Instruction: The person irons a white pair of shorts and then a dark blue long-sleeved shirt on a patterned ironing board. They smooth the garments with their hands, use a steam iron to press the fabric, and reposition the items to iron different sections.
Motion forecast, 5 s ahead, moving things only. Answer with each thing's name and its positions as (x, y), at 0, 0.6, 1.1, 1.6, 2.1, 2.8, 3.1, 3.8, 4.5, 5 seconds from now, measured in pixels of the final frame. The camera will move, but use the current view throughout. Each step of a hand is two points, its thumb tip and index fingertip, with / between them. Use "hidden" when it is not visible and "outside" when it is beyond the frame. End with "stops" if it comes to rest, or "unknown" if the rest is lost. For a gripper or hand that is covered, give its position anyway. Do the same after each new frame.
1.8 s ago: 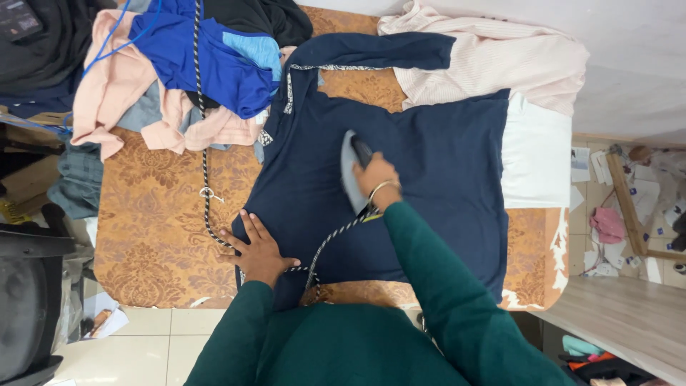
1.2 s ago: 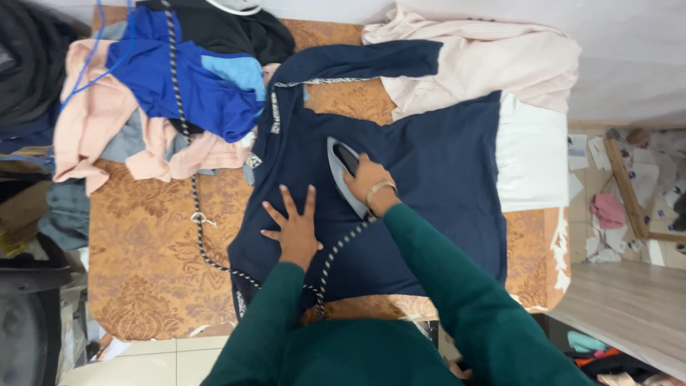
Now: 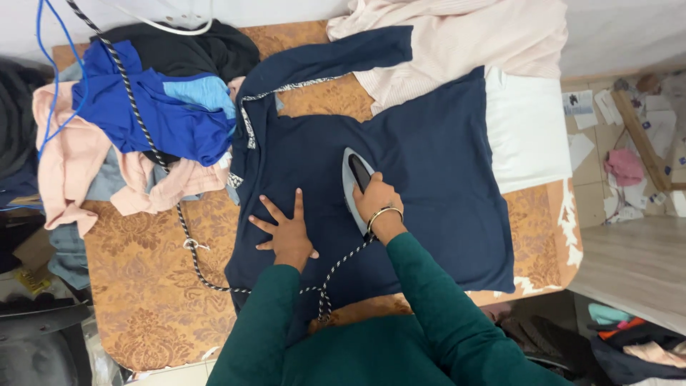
gray and black corded iron: (361, 190) (383, 193) (407, 174) (435, 171) (451, 161) (485, 151) (486, 138) (470, 119) (466, 147) (446, 196)
left hand: (316, 256)/(299, 190) (315, 254)/(298, 189) (322, 252)/(300, 194) (327, 256)/(305, 197) (422, 190)/(417, 147) (430, 194)/(442, 143) (429, 197)/(443, 145) (422, 192)/(438, 142) (413, 229)/(383, 189) (370, 269)/(314, 246)
right hand: (356, 187)/(376, 186) (380, 190)/(400, 191) (392, 178)/(414, 179) (422, 174)/(439, 173) (450, 148)/(465, 149) (480, 144)/(494, 147) (483, 130)/(496, 135) (468, 116)/(482, 108) (459, 141)/(476, 131) (444, 196)/(454, 184)

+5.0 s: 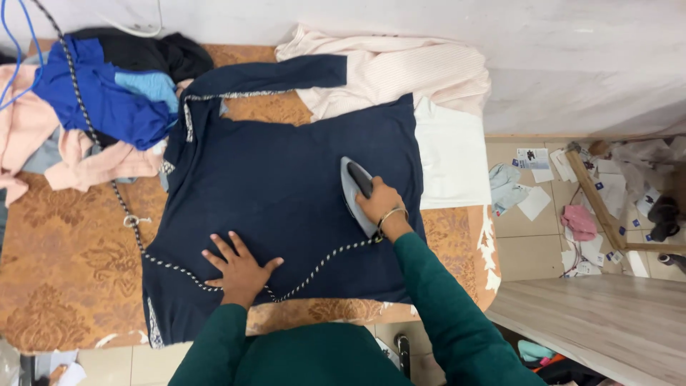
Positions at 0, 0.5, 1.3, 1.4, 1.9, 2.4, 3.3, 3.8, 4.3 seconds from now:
gray and black corded iron: (361, 195) (309, 245) (222, 270) (241, 267) (309, 254) (295, 278) (256, 280) (285, 268) (232, 289)
left hand: (282, 261)/(230, 231) (242, 298)/(189, 266) (213, 303)/(157, 279) (214, 304)/(157, 281) (215, 300)/(157, 278) (217, 306)/(160, 281) (167, 314)/(136, 294) (156, 321)/(138, 307) (200, 310)/(180, 275)
right hand: (357, 194)/(371, 186) (318, 257)/(310, 236) (226, 275)/(227, 266) (248, 273)/(249, 264) (315, 259)/(317, 246) (304, 286)/(304, 276) (271, 282)/(267, 273) (291, 273)/(295, 257) (241, 296)/(249, 287)

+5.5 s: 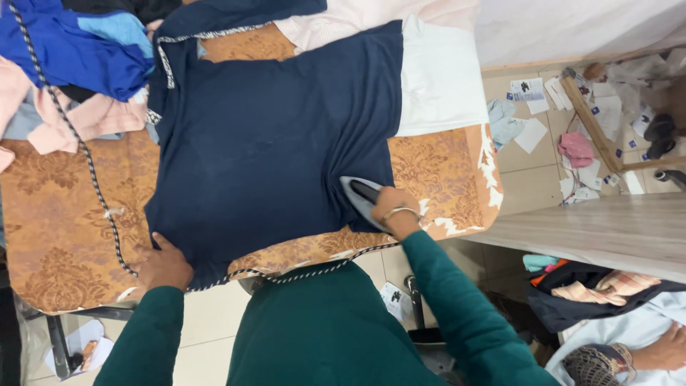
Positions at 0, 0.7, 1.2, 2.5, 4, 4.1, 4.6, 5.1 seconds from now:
gray and black corded iron: (369, 200) (424, 212) (472, 228) (310, 196) (74, 201) (84, 201) (60, 203) (60, 203)
left hand: (179, 263)/(151, 233) (283, 217)/(283, 214) (396, 211)/(395, 199) (211, 246)/(192, 224) outside outside (148, 248)/(134, 230) (161, 215)/(155, 220)
right hand: (379, 205)/(381, 199) (424, 218)/(440, 215) (466, 235)/(476, 240) (309, 205)/(327, 190) (78, 233)/(78, 208) (91, 234)/(91, 211) (265, 216)/(275, 206) (403, 172)/(423, 168)

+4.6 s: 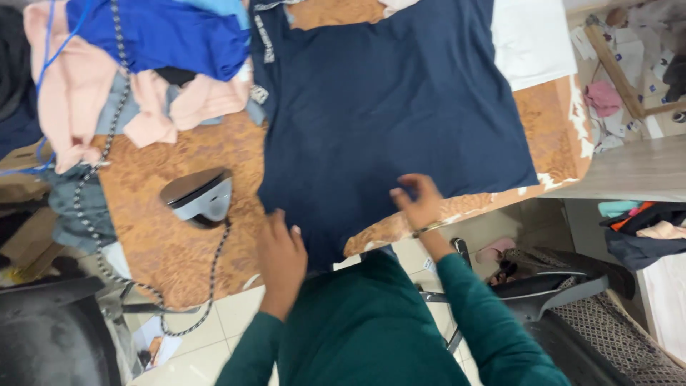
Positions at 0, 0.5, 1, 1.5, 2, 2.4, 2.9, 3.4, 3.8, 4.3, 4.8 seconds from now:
dark blue long-sleeved shirt: (386, 113) (384, 106) (390, 109) (389, 95) (370, 48) (372, 28) (377, 41) (383, 41) (390, 39) (383, 42) (384, 42)
left hand: (295, 228)/(278, 211) (278, 196)/(266, 202) (287, 182)/(278, 185) (273, 104)/(269, 102) (257, 12)/(242, 11) (306, 119)/(288, 114) (295, 152)/(280, 154) (346, 147)/(344, 127) (359, 144)/(348, 142) (365, 157)/(365, 107) (390, 155)/(377, 94)
right hand: (394, 189)/(405, 178) (502, 137)/(522, 132) (504, 120)/(515, 116) (537, 45)/(538, 44) outside (405, 116)/(405, 104) (343, 211)/(351, 207) (423, 179)/(434, 172) (455, 160)/(471, 152) (484, 188)/(489, 180) (514, 178)/(526, 162)

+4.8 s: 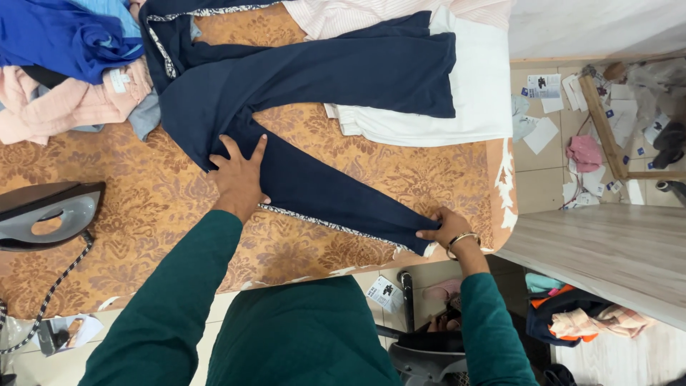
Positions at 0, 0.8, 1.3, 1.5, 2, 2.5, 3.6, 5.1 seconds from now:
gray and black corded iron: (45, 217) (45, 217) (45, 217) (25, 222) (190, 201) (259, 190) (265, 179) (267, 176)
dark blue long-sleeved shirt: (305, 72) (290, 79) (304, 74) stops
left hand: (269, 203)/(261, 135) (252, 197)/(235, 174) outside outside (106, 249)/(106, 228) (204, 182)/(201, 127) (206, 171)/(232, 112) (187, 149)/(193, 140)
right hand: (419, 237)/(435, 220) (347, 226)/(360, 217) (75, 279)/(61, 241) (72, 265)/(62, 239) (180, 209)/(208, 213) (243, 182)/(272, 182) (256, 168)/(282, 176) (253, 168)/(280, 174)

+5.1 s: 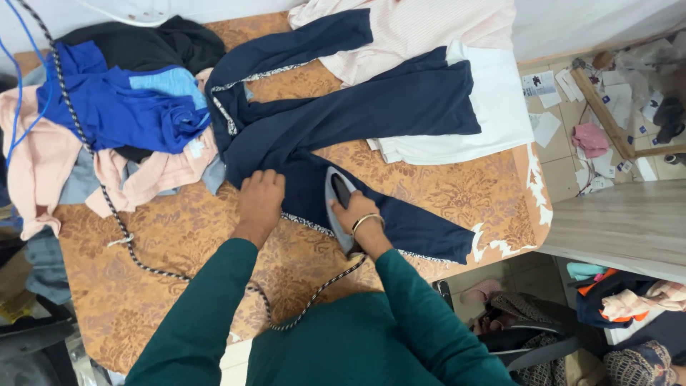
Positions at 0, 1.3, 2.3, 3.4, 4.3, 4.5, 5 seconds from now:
gray and black corded iron: (343, 207) (395, 215) (420, 230) (438, 247) (504, 310) (507, 318) (509, 323)
dark blue long-sleeved shirt: (343, 116) (343, 116) (343, 116) (343, 116) (343, 116) (350, 105) (355, 94)
left hand: (274, 194)/(279, 186) (294, 184)/(319, 140) (358, 219)/(389, 183) (390, 238)/(405, 200) (452, 252)/(448, 248) (485, 268)/(471, 265) (483, 262)/(474, 261)
right hand: (333, 202)/(353, 203) (391, 203)/(402, 214) (411, 216)/(420, 226) (425, 241)/(439, 247) (500, 299)/(499, 312) (503, 309)/(502, 321) (506, 314)/(501, 324)

